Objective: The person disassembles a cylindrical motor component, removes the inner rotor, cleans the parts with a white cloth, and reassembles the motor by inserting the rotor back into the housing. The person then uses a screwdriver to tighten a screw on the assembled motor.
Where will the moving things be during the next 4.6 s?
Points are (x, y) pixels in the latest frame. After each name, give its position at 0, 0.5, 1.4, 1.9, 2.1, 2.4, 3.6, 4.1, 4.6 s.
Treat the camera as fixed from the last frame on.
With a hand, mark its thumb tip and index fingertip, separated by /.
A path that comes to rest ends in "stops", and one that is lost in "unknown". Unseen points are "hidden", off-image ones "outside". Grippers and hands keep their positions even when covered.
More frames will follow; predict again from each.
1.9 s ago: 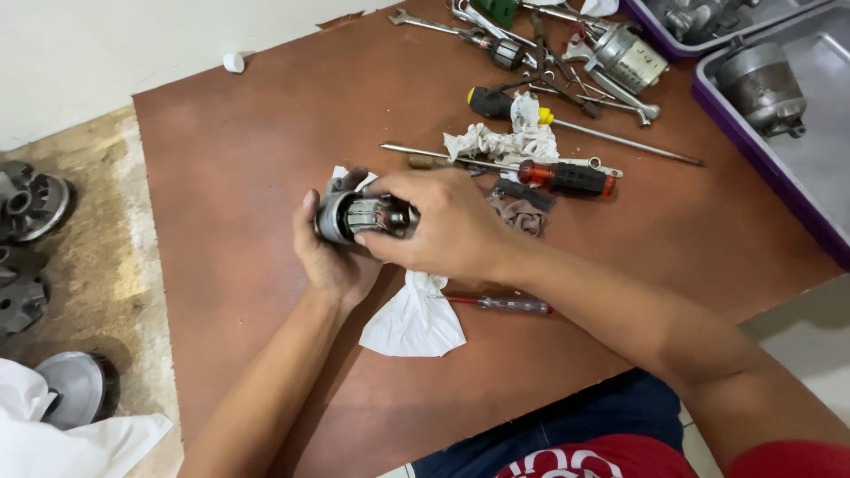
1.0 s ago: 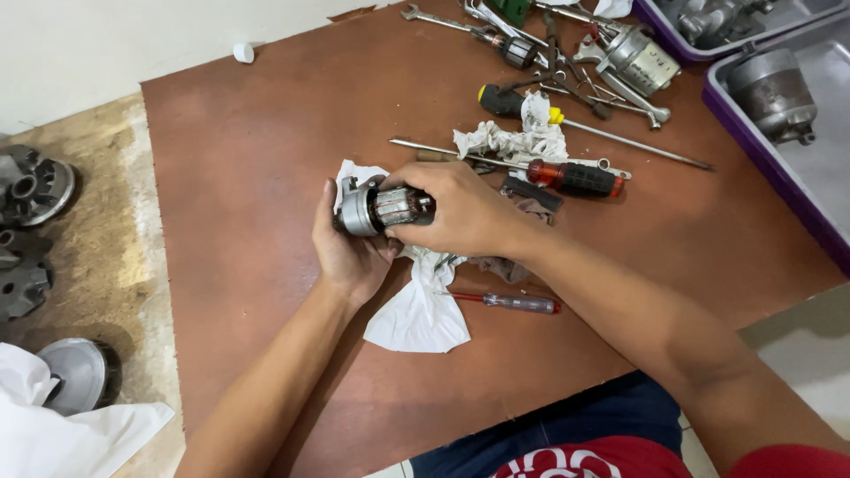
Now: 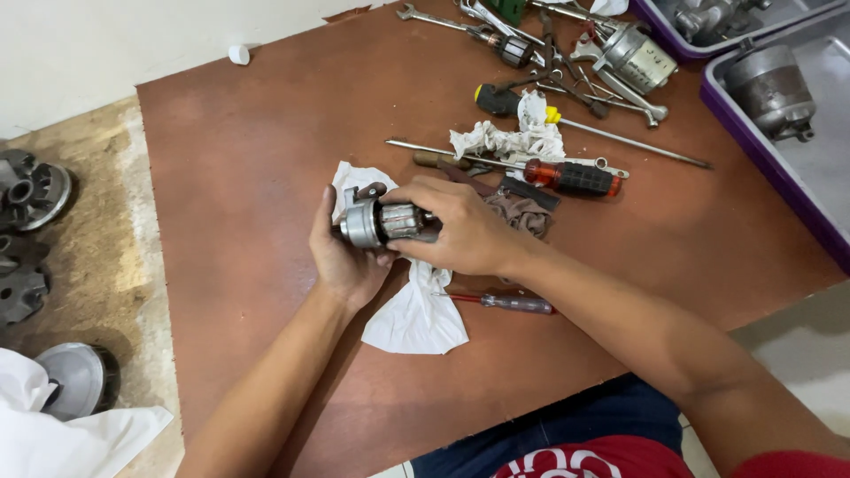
silver motor end housing with mounting lugs: (361, 223) (359, 227) (355, 229) (357, 232) (338, 222) (334, 220) (322, 213) (325, 215) (329, 217)
motor rotor with shaft and copper windings: (401, 220) (400, 222) (395, 226) (400, 229) (377, 216) (371, 212) (358, 205) (360, 207) (366, 211)
left hand: (321, 184)/(378, 183) (331, 193)/(366, 185) (325, 196)/(364, 188) (329, 201)/(364, 189) (303, 193)/(342, 182) (296, 189)/(338, 182) (288, 182)/(328, 177) (291, 184)/(332, 179) (295, 185)/(336, 181)
right hand: (392, 248)/(385, 202) (411, 243)/(397, 205) (440, 223)/(393, 199) (423, 230)/(395, 199) (436, 210)/(423, 177) (417, 253)/(418, 194) (433, 245)/(427, 194) (433, 247)/(435, 193) (435, 246)/(421, 185)

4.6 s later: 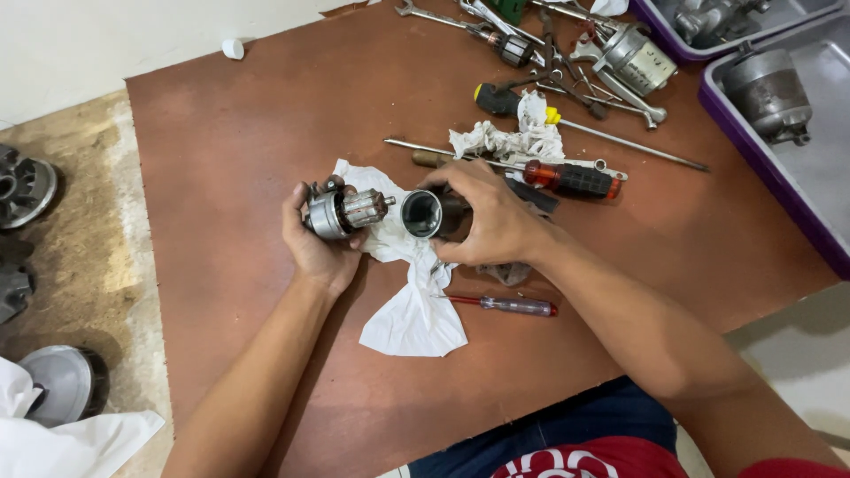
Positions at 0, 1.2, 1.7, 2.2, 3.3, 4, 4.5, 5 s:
silver motor end housing with mounting lugs: (327, 215) (348, 228) (356, 236) (343, 206) (355, 165) (354, 174) stops
motor rotor with shaft and copper windings: (364, 208) (389, 228) (402, 232) (394, 206) (395, 175) (388, 187) stops
cylindrical metal motor casing: (433, 214) (431, 233) stops
left hand: (292, 182)/(334, 178) (322, 201)/(357, 185) (335, 223)/(366, 187) (286, 171)/(363, 126) (307, 125)/(334, 130) (317, 141)/(342, 152) (327, 132)/(346, 157) (282, 139)/(331, 139)
right hand: (434, 245)/(421, 183) (395, 267)/(395, 206) (390, 265)/(385, 208) (379, 226)/(376, 185) (380, 200)/(389, 149) (369, 204)/(377, 162) (371, 209)/(383, 164) (364, 206)/(379, 164)

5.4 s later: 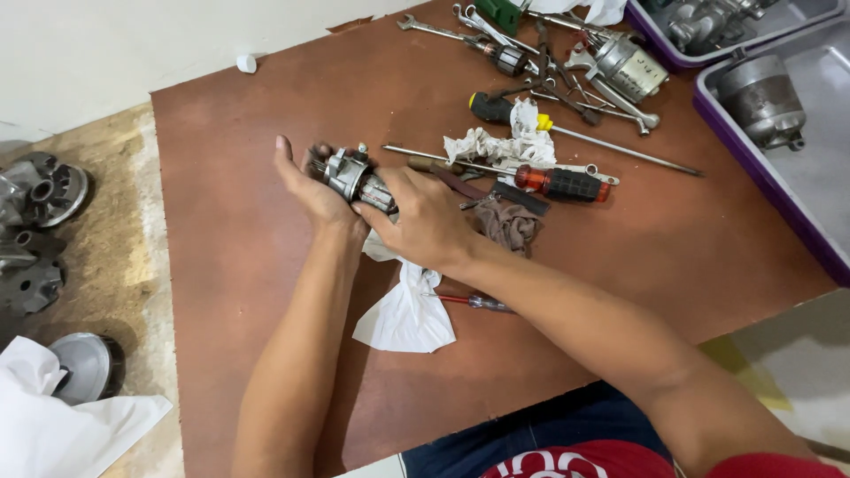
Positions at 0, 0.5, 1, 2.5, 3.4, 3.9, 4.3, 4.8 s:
silver motor end housing with mounting lugs: (345, 174) (297, 157) (261, 165) (289, 169) (288, 169) (281, 166) (255, 165) (272, 163)
motor rotor with shaft and copper windings: (376, 195) (385, 200) (385, 192) (372, 191) (370, 217) (361, 185) (353, 155) (353, 155)
thin black rubber O-ring: hidden hidden (368, 197) (369, 211) (342, 210) (327, 209) (314, 193) (321, 177)
left hand: (275, 141)/(327, 152) (223, 126)/(268, 151) (194, 151)/(242, 136) (194, 142)/(264, 116) (194, 141)/(263, 123) (188, 144)/(256, 118) (167, 144)/(227, 120) (181, 141)/(244, 118)
right hand: (359, 208)/(373, 172) (362, 213)/(378, 180) (373, 204)/(383, 180) (373, 206)/(376, 203) (364, 209)/(356, 203) (332, 218)/(325, 221) (318, 191)/(306, 188) (333, 161)/(327, 152)

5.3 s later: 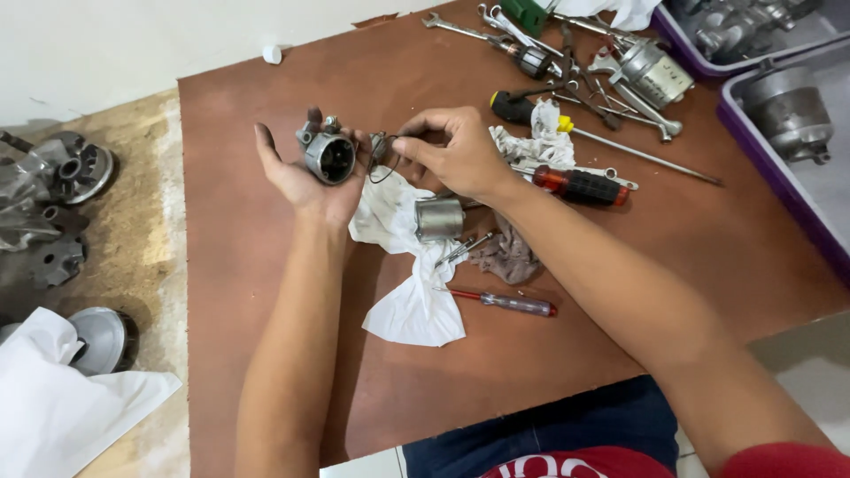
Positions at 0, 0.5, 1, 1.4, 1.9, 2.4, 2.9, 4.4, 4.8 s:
silver motor end housing with mounting lugs: (328, 155) (381, 149) (399, 159) (399, 162) (402, 161) (404, 163) (414, 163) (398, 158) (401, 157)
thin black rubber O-ring: (382, 159) (408, 179) (411, 166) (410, 168) (414, 166) (415, 167) (418, 167) (399, 160) (402, 157)
left hand: (254, 124)/(312, 111) (309, 122)/(361, 115) (330, 131)/(385, 127) (330, 129)/(384, 126) (335, 124)/(384, 120) (336, 120)/(385, 121) (417, 145)/(409, 114) (377, 137)/(389, 130) (385, 138)/(391, 131)
right hand: (401, 146)/(396, 138) (421, 158)/(418, 151) (427, 153)/(428, 147) (424, 150)/(427, 148) (422, 144)/(428, 146) (426, 147)/(432, 149) (430, 148)/(437, 151) (430, 167)/(423, 148) (424, 174)/(427, 142)

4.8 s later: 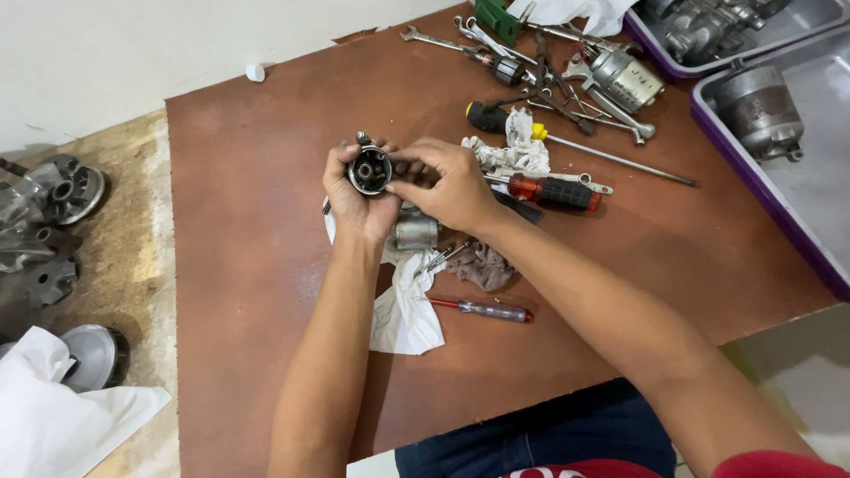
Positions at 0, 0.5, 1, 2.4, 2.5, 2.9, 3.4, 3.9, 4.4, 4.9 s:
silver motor end housing with mounting lugs: (371, 170) (376, 170) (384, 174) (406, 166) (406, 166) (415, 167) (416, 167) (413, 166) (412, 164) (402, 165)
thin black rubber O-ring: (371, 170) (377, 170) (385, 175) hidden hidden hidden hidden hidden hidden (404, 166)
left hand: (353, 153)/(360, 146) (360, 148)/(365, 145) (378, 153)/(378, 141) (420, 160)/(398, 137) (423, 161)/(401, 137) (427, 164)/(407, 139) (435, 168)/(417, 147) (420, 165)/(402, 153) (412, 156)/(401, 149) (390, 141)/(384, 156)
right hand: (391, 185)/(391, 155) (384, 193)/(395, 143) (383, 203)/(391, 143) (392, 209)/(400, 129) (393, 211)/(400, 131) (399, 216)/(403, 136) (399, 212)/(403, 137) (403, 198)/(404, 141) (401, 182)/(405, 140) (392, 177)/(413, 130)

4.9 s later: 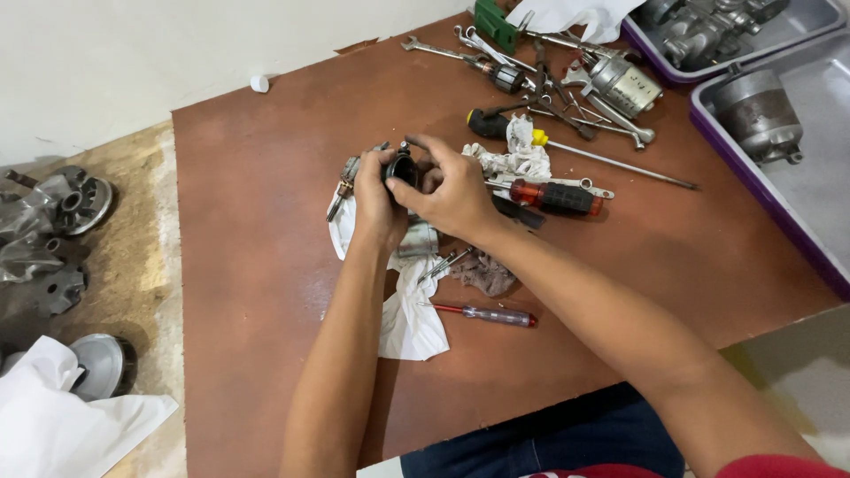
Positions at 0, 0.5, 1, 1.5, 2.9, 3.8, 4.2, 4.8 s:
silver motor end housing with mounting lugs: (400, 171) (394, 172) (394, 170) (395, 171) (401, 168) (409, 173) (378, 173) (370, 178)
thin black rubber O-ring: (402, 173) (398, 172) (398, 170) (399, 171) (410, 175) (420, 180) (380, 174) (370, 179)
left hand: (388, 148)/(383, 163) (380, 145)/(384, 157) (383, 147)/(382, 163) (381, 149)/(379, 162) (403, 151)/(385, 148) (418, 167)/(396, 151) (356, 155)/(365, 153) (345, 153)/(373, 152)
right hand: (390, 183)/(411, 137) (389, 190)/(404, 147) (389, 192)/(404, 149) (394, 192)/(402, 152) (413, 174)/(414, 146) (426, 160)/(419, 155) (423, 164)/(411, 147) (416, 182)/(399, 156)

